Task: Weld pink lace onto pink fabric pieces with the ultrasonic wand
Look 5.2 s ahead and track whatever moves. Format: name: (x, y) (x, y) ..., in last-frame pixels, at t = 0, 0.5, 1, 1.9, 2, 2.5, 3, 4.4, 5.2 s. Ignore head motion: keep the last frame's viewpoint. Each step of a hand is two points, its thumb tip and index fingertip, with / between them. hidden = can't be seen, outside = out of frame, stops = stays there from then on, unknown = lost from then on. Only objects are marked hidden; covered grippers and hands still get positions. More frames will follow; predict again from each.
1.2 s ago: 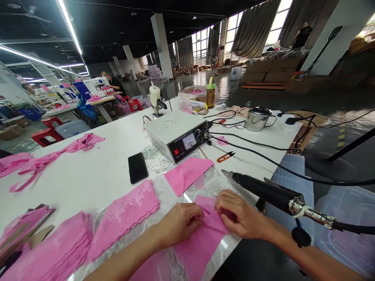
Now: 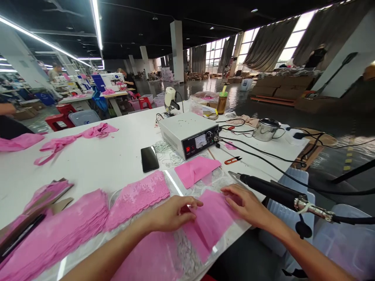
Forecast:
sheer pink fabric piece: (210, 220) (183, 247) (163, 266) (167, 262) (163, 262) (155, 248) stops
plain pink fabric piece: (197, 169) (197, 169) (197, 169) (197, 169) (197, 169) (197, 169) (200, 167) (214, 216) (212, 217)
left hand: (195, 217)/(200, 214) (152, 249)/(155, 246) outside outside outside (155, 225)/(157, 226) (191, 176)/(187, 171) (222, 213)/(230, 210) (212, 215)/(221, 204)
right hand: (225, 199)/(219, 194) (171, 238)/(172, 246) (151, 249)/(149, 256) (180, 227)/(180, 235) (176, 224)/(174, 232) (208, 183)/(206, 183) (208, 174)/(209, 178) unknown

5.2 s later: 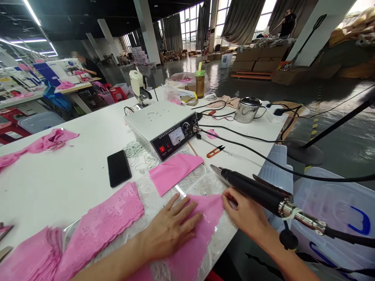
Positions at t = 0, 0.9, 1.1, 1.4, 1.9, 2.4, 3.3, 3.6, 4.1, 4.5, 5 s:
black ultrasonic welding wand: (253, 190) (253, 190) (253, 190) (253, 190) (253, 190) (253, 190) (253, 190) (253, 190) (253, 190) (256, 187) (260, 183)
plain pink fabric piece: (193, 236) (196, 229) (196, 228) (195, 228) (195, 226) (193, 228) (193, 231) (194, 230) stops
left hand: (194, 231)/(203, 215) (197, 229)/(206, 207) (196, 227)/(202, 206) (205, 228)/(210, 203) (212, 237)/(221, 209) (211, 239)/(219, 214) (211, 246)/(220, 219) (211, 245)/(222, 220) (210, 243)/(222, 220) (210, 244)/(222, 221) (210, 239)/(221, 218)
right hand: (224, 195)/(224, 203) (223, 195)/(223, 201) (223, 195)/(223, 201) (225, 195)/(222, 196) (219, 190)/(220, 195) (217, 190)/(217, 193) (219, 188)/(218, 194) (223, 191)/(222, 197) (222, 195)/(221, 196) unknown

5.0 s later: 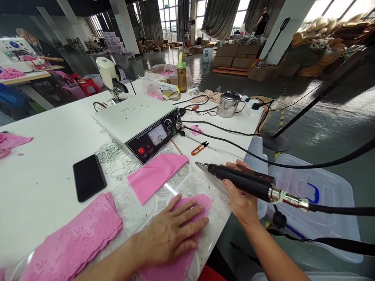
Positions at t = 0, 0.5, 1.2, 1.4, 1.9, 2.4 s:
black ultrasonic welding wand: (243, 180) (267, 185) (302, 210) (306, 212) (300, 209) (299, 208)
right hand: (224, 179)/(237, 163) (249, 175)/(252, 167) (288, 204)/(276, 191) (295, 206)/(281, 191) (285, 205)/(273, 192) (282, 204)/(271, 192)

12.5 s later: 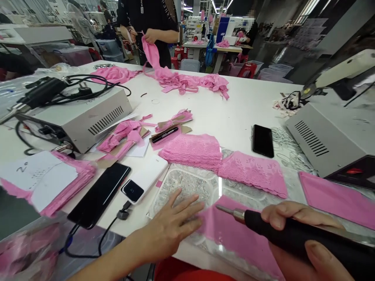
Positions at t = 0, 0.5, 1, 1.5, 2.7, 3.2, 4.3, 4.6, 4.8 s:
black ultrasonic welding wand: (311, 240) outside outside (329, 221) (319, 218) outside outside outside outside
left hand: (182, 224)/(204, 223) (216, 227)/(229, 217) (215, 219)/(229, 215) (216, 227)/(229, 215) (216, 227)/(228, 215) (214, 219)/(228, 214) (218, 233)/(229, 216) stops
right hand: (305, 235)/(299, 220) (352, 224)/(345, 209) outside (317, 212)/(308, 199) (308, 210)/(302, 200) outside outside outside outside

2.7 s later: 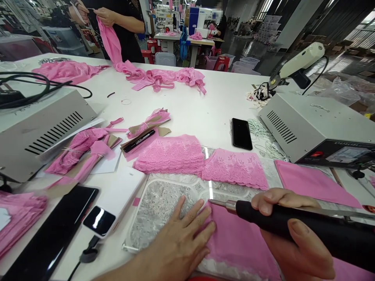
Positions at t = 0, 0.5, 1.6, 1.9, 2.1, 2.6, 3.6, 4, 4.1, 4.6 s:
black ultrasonic welding wand: (305, 227) outside outside outside outside outside outside outside outside outside
left hand: (205, 241)/(216, 224) (202, 232)/(215, 223) (207, 246)/(217, 224) (208, 244)/(218, 225) (207, 244)/(216, 226) (206, 247)/(215, 231) (207, 247)/(215, 229) (207, 247)/(216, 229) (206, 248)/(215, 229) (196, 252)/(206, 230)
right hand: (293, 219)/(285, 206) (373, 232)/(361, 214) outside outside outside outside outside outside outside outside/(366, 233)

